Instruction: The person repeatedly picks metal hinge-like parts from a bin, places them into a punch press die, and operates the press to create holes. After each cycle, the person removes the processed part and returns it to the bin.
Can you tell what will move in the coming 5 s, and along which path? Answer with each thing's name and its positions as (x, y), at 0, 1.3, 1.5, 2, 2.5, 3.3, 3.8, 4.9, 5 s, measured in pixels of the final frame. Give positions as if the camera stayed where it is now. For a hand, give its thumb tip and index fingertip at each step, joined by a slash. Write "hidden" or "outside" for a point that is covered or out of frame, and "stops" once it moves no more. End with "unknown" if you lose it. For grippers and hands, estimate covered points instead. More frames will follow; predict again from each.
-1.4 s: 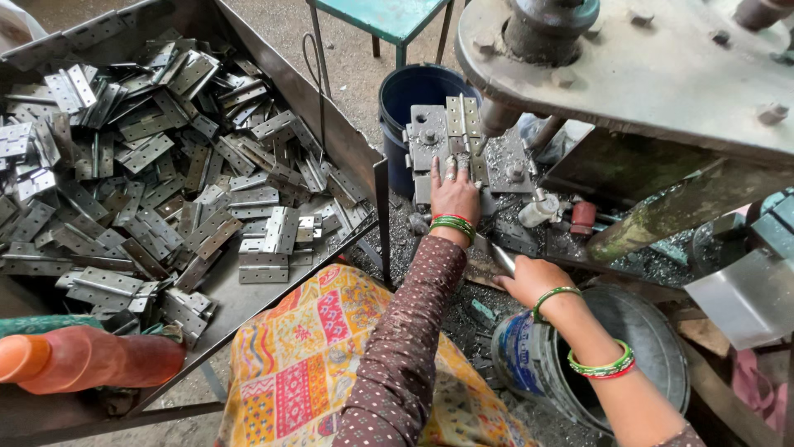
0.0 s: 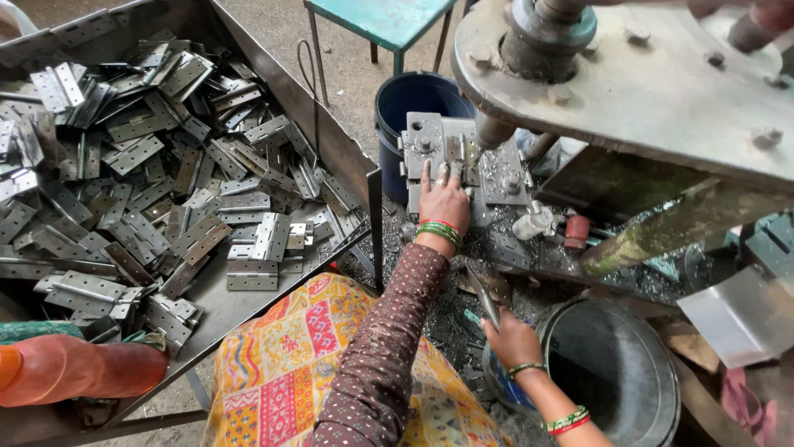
metal press lever handle: (485, 299) (493, 279) (496, 281) (496, 280) (483, 299) (496, 280) (497, 279) (533, 267) (534, 266)
brass-tinted steel hinge: (460, 159) (466, 208) (449, 185) (464, 190) (462, 186) (460, 161) (460, 149) stops
left hand: (467, 193)/(455, 192) (479, 223)/(476, 218) (468, 213)/(468, 198) (467, 223)/(466, 216) (462, 217)/(458, 209) (460, 193)/(459, 192) (465, 190)/(462, 193) (304, 245)/(302, 229) (306, 244)/(301, 229)
right hand: (484, 321)/(500, 316) (506, 266)/(529, 253) (508, 267)/(529, 255) (508, 269)/(525, 259) (479, 323)/(499, 312) (489, 303)/(513, 301) (490, 305)/(514, 301) (549, 273)/(567, 261) (552, 274)/(570, 261)

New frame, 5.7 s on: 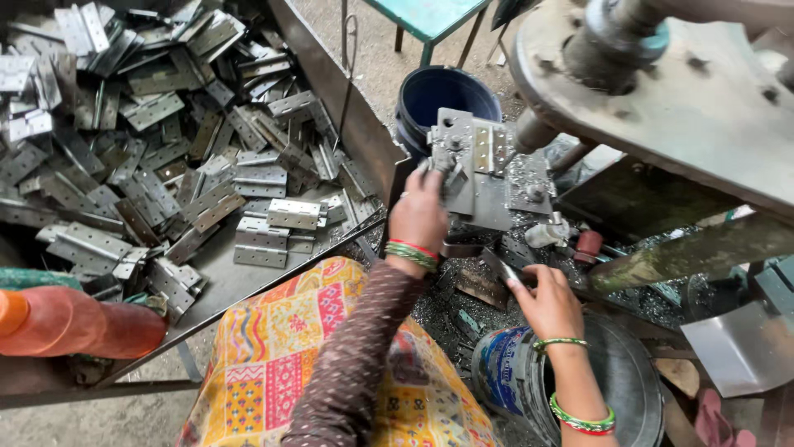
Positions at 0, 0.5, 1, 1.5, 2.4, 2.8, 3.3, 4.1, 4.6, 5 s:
metal press lever handle: (504, 269) (505, 280) (497, 288) (499, 292) (489, 299) (488, 301) (500, 276) (504, 281) (505, 276) (507, 283)
brass-tinted steel hinge: (490, 149) (490, 149) (490, 149) (491, 124) hidden hidden hidden hidden hidden hidden
steel hinge: (440, 174) (482, 192) (483, 186) (482, 172) (484, 145) (484, 143) (486, 206) (489, 203) stops
left hand: (432, 202)/(436, 179) (492, 212)/(478, 189) (484, 206)/(477, 190) (483, 203)/(479, 198) (476, 188)/(474, 193) (477, 188)/(471, 196) (477, 245)/(478, 227) (499, 255)/(502, 231) (480, 264)/(465, 218) (487, 226)/(487, 215)
right hand: (512, 281)/(529, 272) (504, 287)/(516, 277) (483, 313)/(508, 304) (486, 311)/(510, 308) (481, 322)/(504, 328) (481, 316)/(501, 318) (503, 276)/(519, 268) (513, 273)/(533, 265) stops

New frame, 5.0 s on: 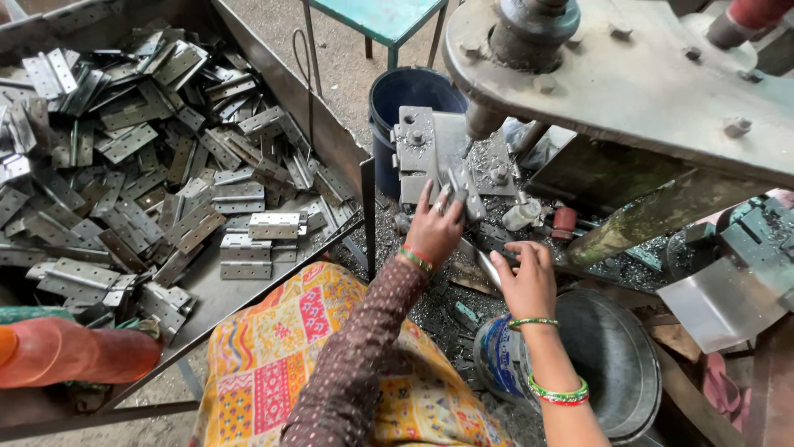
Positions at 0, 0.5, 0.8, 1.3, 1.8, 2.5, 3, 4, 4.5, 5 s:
metal press lever handle: (489, 268) (485, 268) (483, 267) (482, 276) (483, 277) (478, 292) (478, 291) (510, 266) (516, 266) (493, 273)
steel hinge: (465, 192) (424, 187) (421, 194) (456, 183) (457, 180) (457, 165) (455, 151) (454, 139) stops
shiny steel hinge: (274, 226) (274, 226) (274, 226) (274, 226) (274, 226) (274, 226) (274, 226) (281, 224) (279, 226) (342, 181)
left hand: (463, 216)/(463, 206) (456, 201)/(454, 187) (458, 224)/(431, 202) (463, 200)/(450, 187) (458, 202)/(450, 186) (458, 189)/(452, 180) (456, 188)/(452, 189) (308, 233)/(308, 216) (299, 226)/(303, 218) (338, 202)/(329, 171)
right hand: (494, 255)/(509, 247) (491, 258)/(508, 249) (492, 258)/(507, 250) (477, 291)/(496, 277) (475, 298)/(497, 295) (470, 311)/(488, 308) (472, 308)/(488, 308) (508, 285)/(529, 288) (514, 289)/(532, 294) (488, 290)/(510, 291)

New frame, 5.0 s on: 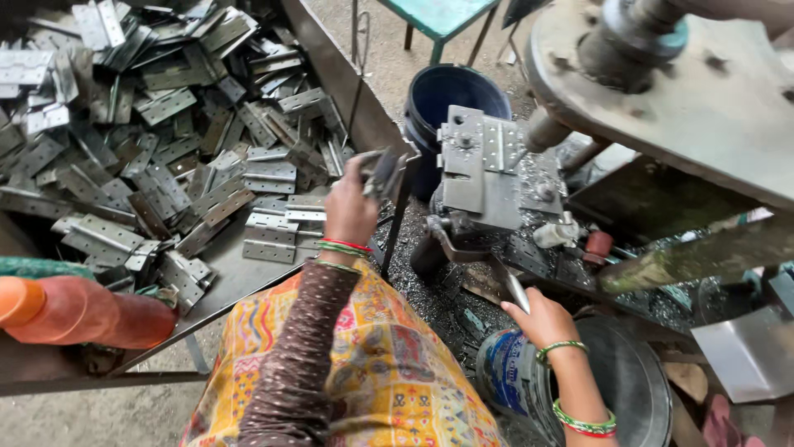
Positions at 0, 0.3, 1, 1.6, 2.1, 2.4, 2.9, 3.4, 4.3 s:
metal press lever handle: (514, 287) (504, 286) (492, 302) (494, 298) (495, 300) (495, 302) (505, 275) (506, 277) (491, 301)
steel hinge: (500, 147) (500, 147) (499, 138) (499, 122) hidden hidden hidden hidden hidden
shiny steel hinge: (385, 174) (475, 187) (494, 188) (495, 171) (492, 160) (496, 143) (502, 205) (494, 189) (495, 183)
left hand: (369, 193)/(366, 160) (495, 219)/(478, 191) (485, 207)/(480, 199) (487, 198)/(483, 193) (488, 202)/(483, 205) (493, 182)/(486, 188) (490, 235)/(487, 225) (505, 209)/(508, 197) (485, 209)/(482, 199)
right hand: (506, 304)/(528, 307) (497, 299)/(516, 303) (482, 320)/(500, 313) (485, 315)/(506, 313) (486, 320)/(509, 321) (488, 319)/(508, 318) (511, 280)/(531, 270) (518, 278)/(536, 268) (484, 321)/(506, 314)

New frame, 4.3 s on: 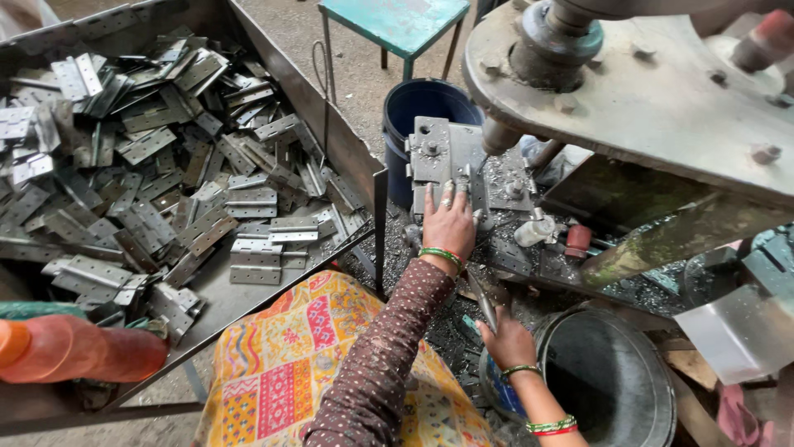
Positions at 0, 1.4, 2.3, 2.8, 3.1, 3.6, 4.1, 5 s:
metal press lever handle: (484, 304) (493, 292) (536, 277) (522, 279) (504, 285) (492, 284) (484, 303) (487, 304)
shiny steel hinge: (466, 189) (467, 150) (467, 154) (467, 154) (467, 154) (467, 154) (466, 145) hidden
steel hinge: (256, 255) (256, 255) (256, 249) (260, 236) (395, 223) (466, 201) (464, 190) (467, 164)
left hand: (465, 215)/(461, 206) (474, 189)/(469, 190) (297, 252)/(261, 239) (292, 243)/(298, 224) (416, 238)/(429, 230) (468, 229)/(461, 216) (463, 219)/(461, 212) (468, 195)/(464, 195)
right hand: (478, 325)/(500, 316) (488, 317)/(507, 323) (536, 301)/(553, 301) (519, 301)/(537, 300) (498, 303)/(519, 301) (482, 306)/(508, 297) (480, 327)/(500, 324) (483, 322)/(501, 317)

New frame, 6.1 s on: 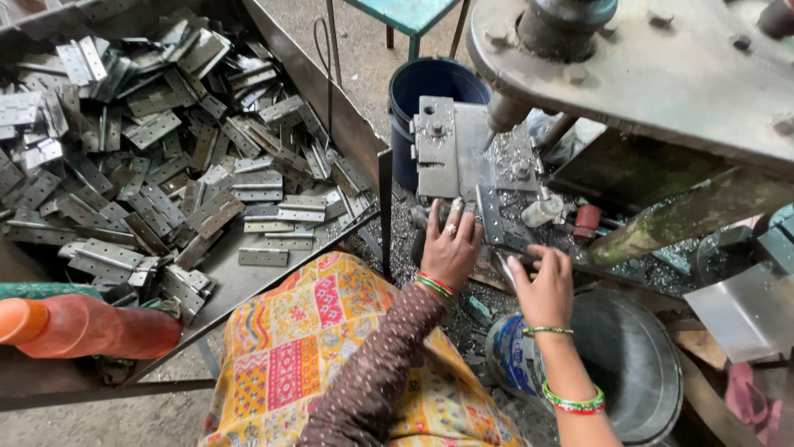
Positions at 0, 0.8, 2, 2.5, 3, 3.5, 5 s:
metal press lever handle: (506, 269) (508, 276) (494, 283) (493, 285) (496, 286) (498, 285) (514, 265)
steel hinge: (486, 215) (468, 172) (476, 168) (476, 155) (475, 139) (477, 127) (473, 130)
left hand: (478, 237)/(476, 225) (477, 193)/(464, 176) (482, 191)/(474, 178) (480, 182)/(473, 181) (477, 176)/(475, 174) (481, 173)/(481, 170) (403, 184)/(405, 168)
right hand: (510, 260)/(532, 249) (521, 260)/(539, 249) (485, 298)/(508, 290) (488, 302)/(506, 299) (490, 301)/(506, 298) (495, 302)/(511, 302) (511, 287)/(533, 288)

